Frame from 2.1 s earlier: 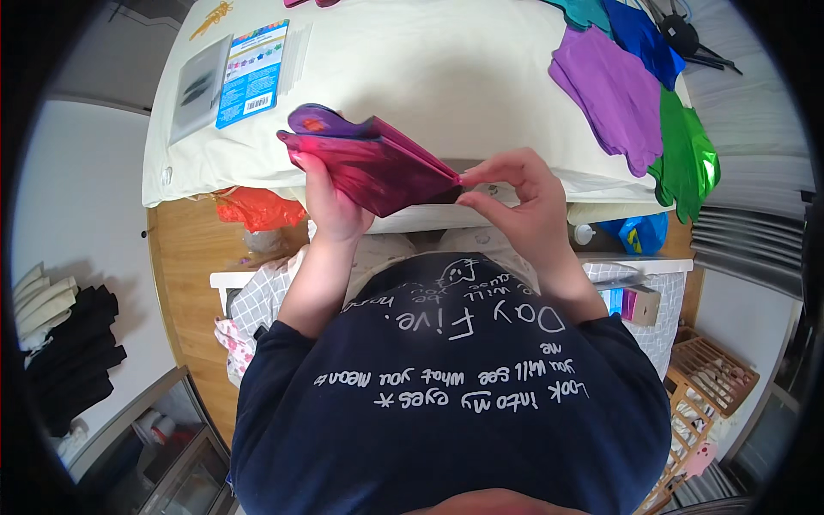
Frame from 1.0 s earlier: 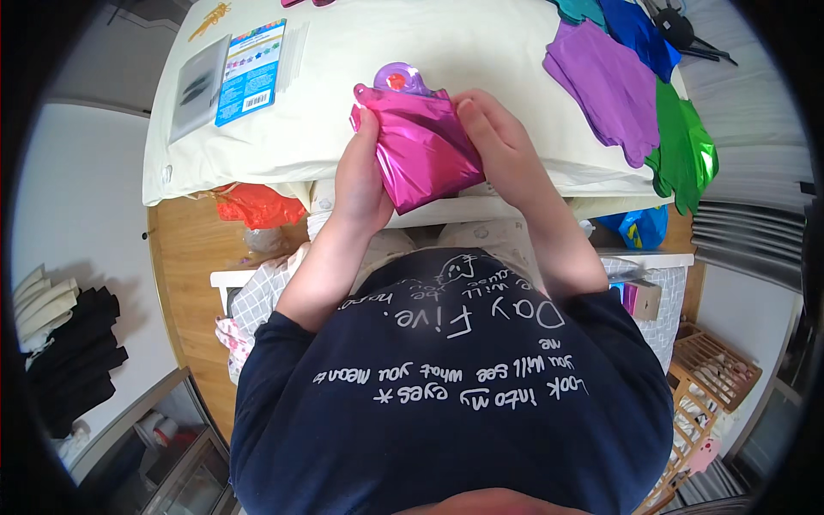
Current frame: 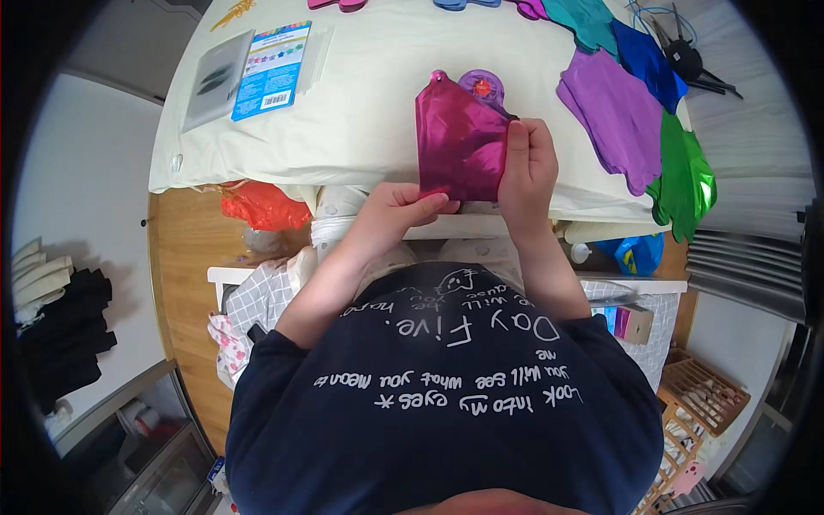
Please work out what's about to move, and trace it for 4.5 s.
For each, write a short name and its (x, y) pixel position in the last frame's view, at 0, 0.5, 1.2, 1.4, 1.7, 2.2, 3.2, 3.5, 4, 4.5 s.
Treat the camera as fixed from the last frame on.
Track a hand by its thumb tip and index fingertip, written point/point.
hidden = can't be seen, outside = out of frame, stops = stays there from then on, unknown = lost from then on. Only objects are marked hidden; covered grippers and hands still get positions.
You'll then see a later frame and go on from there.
bunch of shiny pink and purple foil balloons: (461, 143) (471, 140) (438, 145) (438, 146) (432, 144) (436, 146) (438, 179) (439, 204) (453, 203) (451, 116)
left hand: (440, 196)/(450, 201) (437, 200)/(444, 207) (399, 110)/(433, 117) (395, 112)/(432, 119) (383, 107)/(421, 109) (391, 122)/(405, 112) (383, 136)/(391, 122) (383, 147)/(388, 140) (382, 152)/(397, 150) (396, 115)/(411, 88)
right hand: (514, 124)/(501, 134) (526, 120)/(511, 131) (477, 146)/(474, 139) (477, 139)/(468, 128) (475, 138)/(464, 130) (479, 135)/(470, 123) (485, 148)/(474, 130) (490, 162)/(480, 154) (503, 154)/(489, 155) (502, 111)/(489, 94)

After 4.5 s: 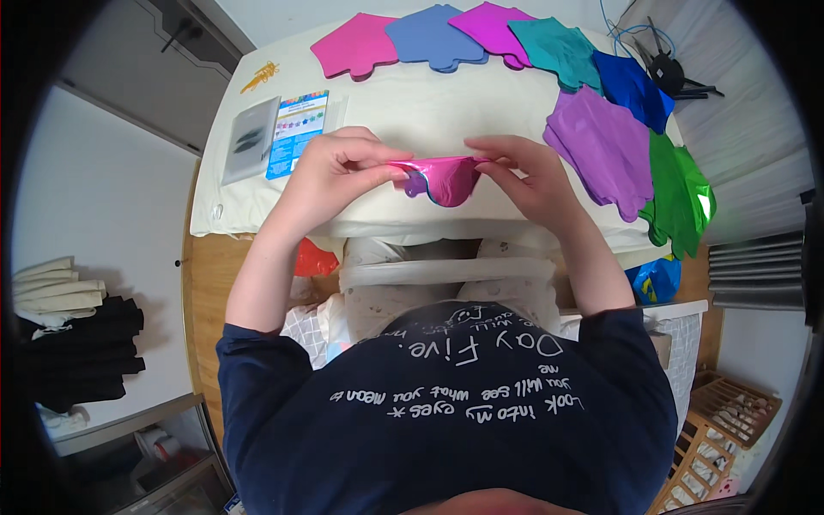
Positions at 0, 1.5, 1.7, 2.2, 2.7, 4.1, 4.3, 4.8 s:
bunch of shiny pink and purple foil balloons: (442, 175) (454, 165) (455, 166) (455, 167) (453, 166) (427, 193) (421, 202) (395, 188)
left hand: (398, 177)/(408, 155) (457, 173)/(466, 133) (458, 178)/(465, 134) (456, 188)/(467, 134) (450, 195)/(463, 130) (412, 222)/(419, 220) (411, 219)/(422, 218) (379, 207)/(366, 170)
right hand: (483, 165)/(470, 153) (472, 211)/(461, 190) (464, 226)/(463, 189) (470, 217)/(464, 189) (451, 217)/(449, 188) (428, 250)/(416, 210) (429, 247)/(422, 198) (400, 197)/(387, 150)

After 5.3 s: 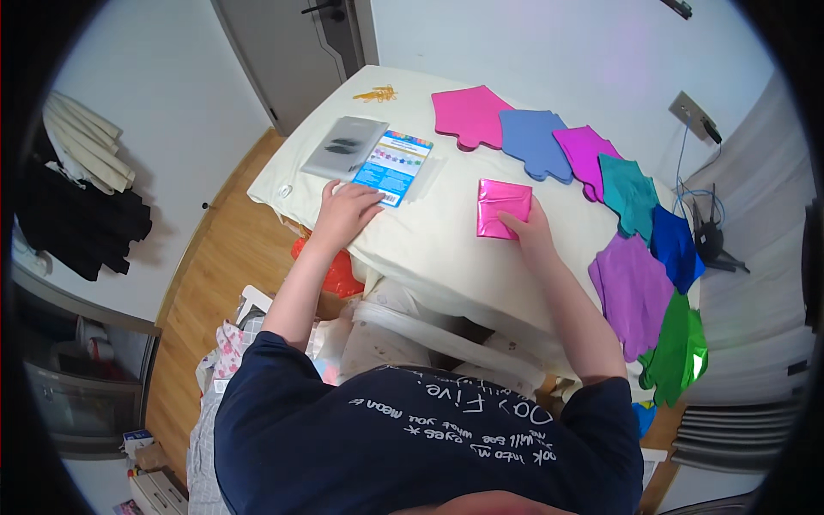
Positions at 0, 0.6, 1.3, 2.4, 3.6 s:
bunch of shiny pink and purple foil balloons: (503, 209) (509, 209) (509, 209) (514, 231) (484, 194)
blue printed cardboard packaging card: (391, 166) (409, 147) (488, 203) (493, 219) (480, 186)
left hand: (379, 209)/(379, 195) (376, 170)/(375, 164) (466, 193)/(486, 186) (490, 223)/(493, 214) (459, 196)/(448, 170)
right hand: (498, 210)/(506, 189) (506, 211)/(514, 192) (509, 209)/(516, 187) (525, 198)/(521, 211) (525, 196)/(518, 206)

